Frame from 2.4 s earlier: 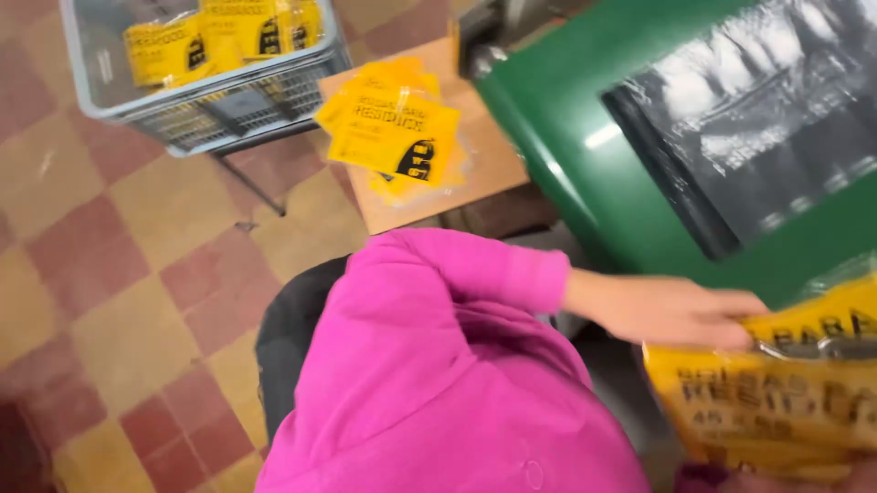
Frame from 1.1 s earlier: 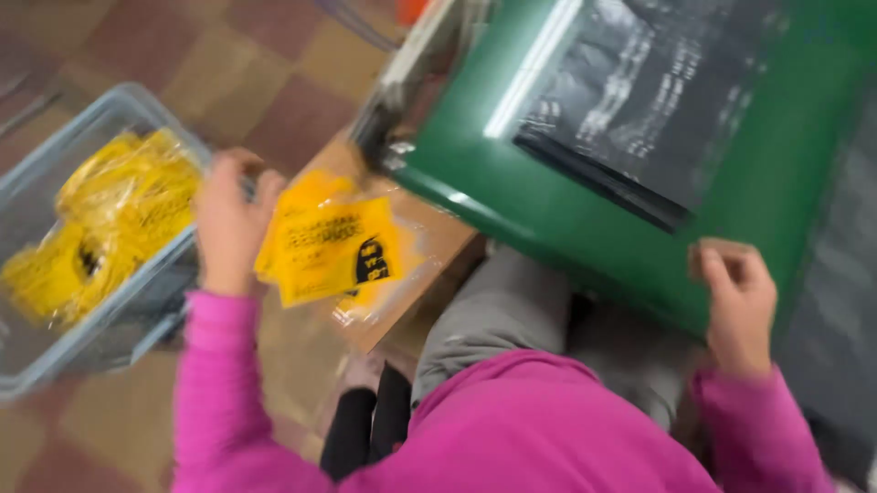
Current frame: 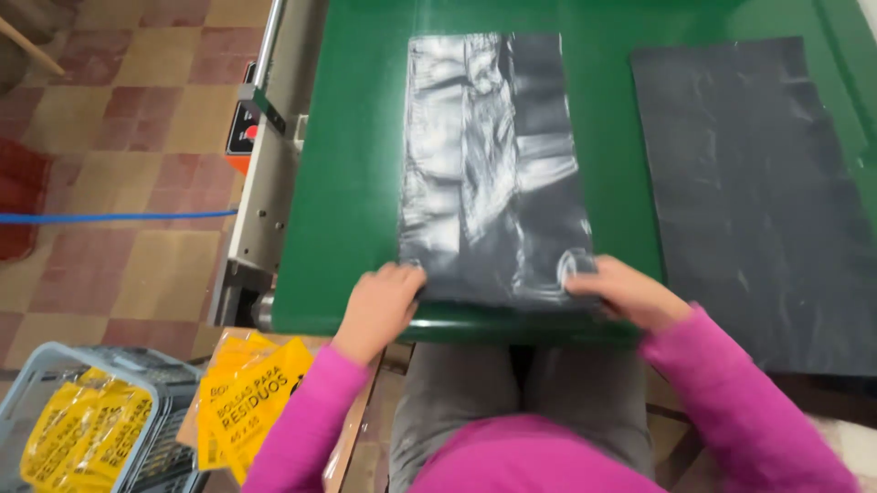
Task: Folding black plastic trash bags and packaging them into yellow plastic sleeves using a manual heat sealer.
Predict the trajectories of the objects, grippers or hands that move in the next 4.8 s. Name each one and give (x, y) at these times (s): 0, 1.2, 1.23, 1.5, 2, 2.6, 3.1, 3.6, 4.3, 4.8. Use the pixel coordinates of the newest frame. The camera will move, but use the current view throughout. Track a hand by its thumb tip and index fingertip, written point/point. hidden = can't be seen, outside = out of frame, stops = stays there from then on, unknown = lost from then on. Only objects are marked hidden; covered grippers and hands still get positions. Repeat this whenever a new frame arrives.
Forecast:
glossy black trash bag stack: (493, 171) (470, 183) (470, 182) (463, 207) (450, 218) (481, 231) (470, 265) (481, 246) stops
matte black trash bag stack: (761, 205) (761, 205) (761, 205) (761, 205) (761, 205) (761, 205) (761, 205) (679, 236) (673, 201) (643, 219)
left hand: (420, 303)/(425, 280) (387, 172)/(379, 176) (387, 170)/(379, 175) (391, 174)/(376, 174) (431, 205)/(421, 169) (416, 309)/(412, 293) (417, 247)/(403, 249) (628, 357)/(663, 328) (631, 149)/(619, 149) (593, 169)/(579, 180)
right hand: (569, 282)/(575, 296) (512, 97)/(522, 70) (511, 91)/(521, 67) (518, 164)/(515, 148) (433, 212)/(440, 174) (439, 319)/(436, 271) (506, 298)/(496, 283) (614, 392)/(605, 378) (803, 225)/(814, 221) (711, 132)/(766, 114)

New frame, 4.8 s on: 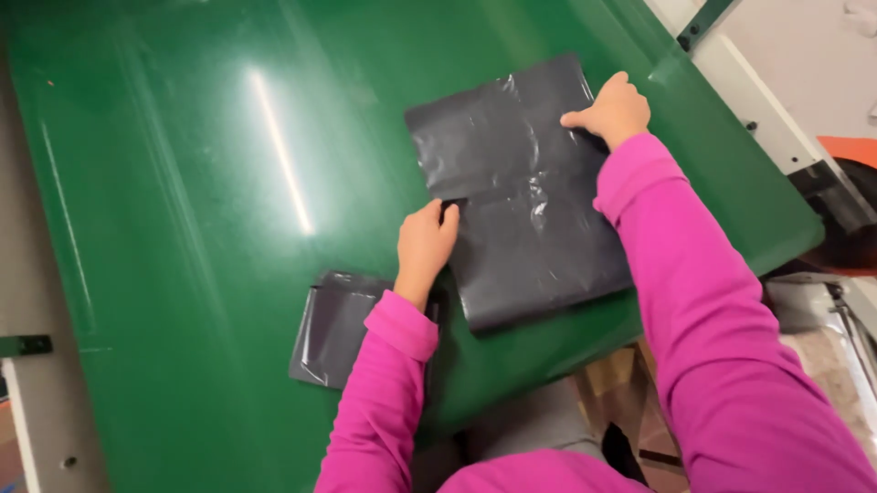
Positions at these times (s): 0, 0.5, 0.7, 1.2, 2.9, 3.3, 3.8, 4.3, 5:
matte black trash bag stack: (528, 194) (526, 196) (512, 192) (530, 229) (634, 198) (664, 224) (641, 200) (624, 183) (645, 324)
yellow printed plastic sleeve: outside outside outside outside outside outside outside (160, 491) (539, 171)
left hand: (454, 206)/(443, 216) (442, 206)/(439, 215) (438, 207)/(433, 215) (434, 228)/(425, 227) (619, 178)/(598, 176) (649, 305)/(636, 281) (188, 473)/(169, 484) (144, 491)/(152, 490) (570, 242)/(564, 217)
right hand: (569, 123)/(617, 97) (549, 107)/(580, 99) (530, 83)/(551, 66) (635, 200)/(629, 184) (710, 269)/(700, 246) (665, 262)/(678, 238) unknown

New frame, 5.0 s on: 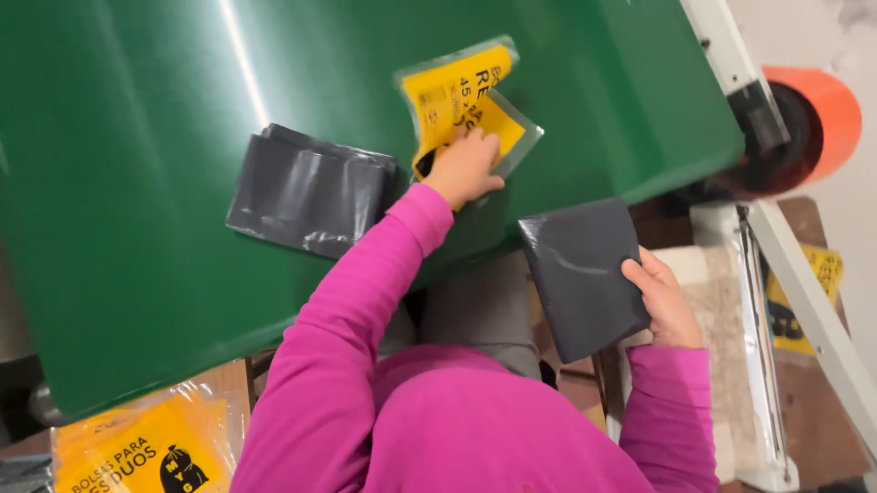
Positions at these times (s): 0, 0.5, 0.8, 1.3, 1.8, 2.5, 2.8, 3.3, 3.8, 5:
glossy black trash bag stack: (312, 189) (312, 189) (312, 189) (312, 189) (312, 189) (312, 189) (312, 189) (344, 194) (365, 201) (374, 253)
matte black trash bag stack: (586, 278) (536, 214) (497, 219) (516, 191) (624, 48) (599, 176) hidden hidden hidden hidden
yellow printed plastic sleeve: (463, 110) (469, 124) (456, 112) (446, 114) (551, 153) (541, 234) (463, 229) (544, 167) (523, 205) (523, 205)
yellow printed plastic sleeve: (144, 452) (144, 452) (144, 452) (144, 452) (144, 452) (144, 452) (144, 452) (144, 452) (144, 452) (16, 388)
left hand: (498, 182)/(491, 157) (507, 162)/(489, 143) (498, 139)/(490, 132) (482, 131)/(506, 92) (522, 135)/(522, 102) (510, 160)/(534, 86) (448, 122)/(436, 122) (285, 163)/(263, 157) (306, 172)/(294, 164) (131, 329)/(128, 326)
right hand: (624, 260)/(614, 237) (570, 207)/(564, 186) (518, 195)/(509, 181) (521, 166)/(516, 130) (622, 152)/(706, 68) (616, 196)/(682, 175) (566, 158)/(583, 162) (647, 159)/(646, 161) (402, 161)/(413, 136) (407, 243)/(411, 222)

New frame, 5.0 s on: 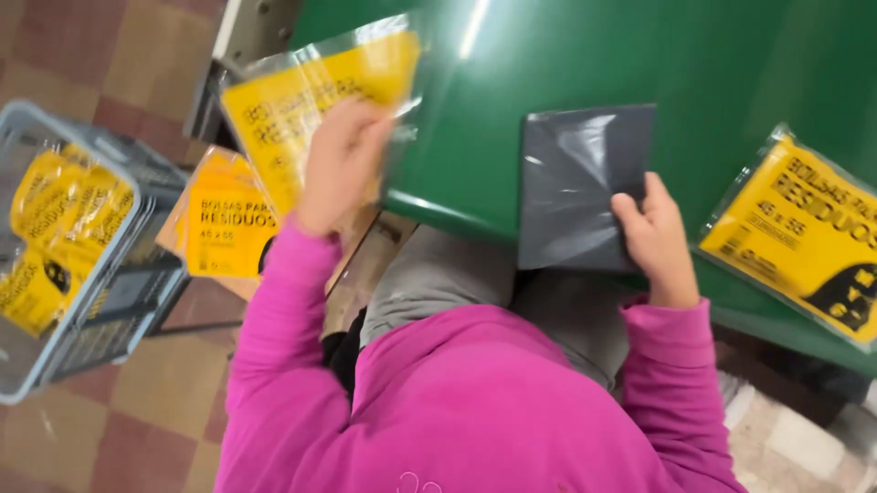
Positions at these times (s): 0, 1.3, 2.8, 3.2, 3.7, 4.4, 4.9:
glossy black trash bag stack: (585, 189) (559, 201) (775, 265) (719, 377) hidden hidden hidden
yellow printed plastic sleeve: (322, 116) (594, 31) (763, 284) (793, 434) outside (752, 470) (765, 473)
left hand: (377, 131)/(375, 127) (576, 137)/(581, 124) (726, 166)/(784, 143) (747, 336)/(719, 320) (794, 417)/(796, 418) (829, 438)/(817, 426) (844, 441)/(832, 425)
right hand: (618, 197)/(630, 181) (582, 176)/(597, 160) (737, 298)/(830, 286) (760, 457)/(820, 481) outside outside outside

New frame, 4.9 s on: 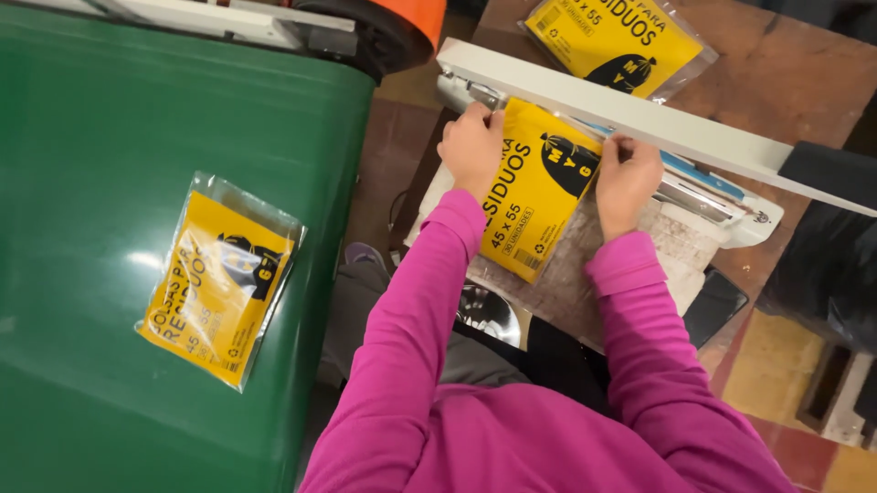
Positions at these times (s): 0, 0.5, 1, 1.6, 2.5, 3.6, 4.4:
yellow printed plastic sleeve: (222, 283) (205, 247) (277, 271) (653, 243) (653, 215) (681, 239) (681, 239)
white heat sealer lever arm: (671, 130) (671, 130) (671, 130) (671, 130) (671, 130) (672, 116) (634, 121)
left hand: (500, 116)/(488, 122) (135, 202)/(123, 205) (226, 277)/(229, 281) (620, 173)/(611, 176) (622, 152)/(609, 142) (619, 183)/(598, 129) (653, 249)/(667, 192)
right hand: (610, 140)/(618, 138) (578, 203)/(597, 211) (401, 299)/(415, 210) (728, 226)/(725, 212) (747, 165)/(753, 173) (766, 135)/(799, 145) (735, 150)/(762, 152)

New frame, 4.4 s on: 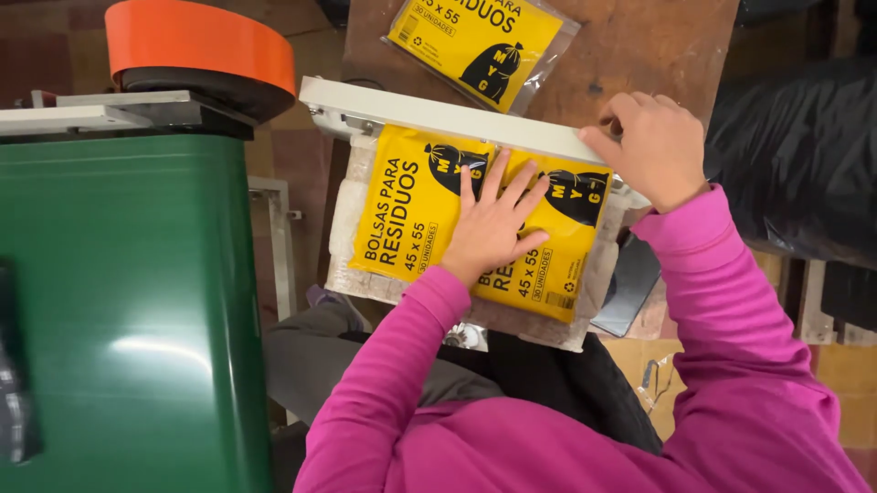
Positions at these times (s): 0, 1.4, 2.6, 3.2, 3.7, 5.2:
yellow printed plastic sleeve: (545, 236) (545, 236) (545, 236) (545, 236) (545, 236) (580, 230)
yellow printed plastic sleeve: (422, 205) (422, 205) (422, 205) (422, 205) (422, 205) (474, 225)
white heat sealer lever arm: (486, 123) (492, 135) (548, 134) (553, 141) (549, 139) (573, 197)
left hand: (546, 236)/(544, 179) (493, 211)/(458, 167) (485, 214)/(432, 175) (486, 214)/(431, 176) (484, 213)/(429, 176) (457, 232)/(429, 221)
right hand: (585, 129)/(611, 126) (591, 146)/(616, 138) (619, 141)/(635, 133) (624, 145)/(636, 134) (623, 144)/(634, 134) (606, 220)/(643, 202)

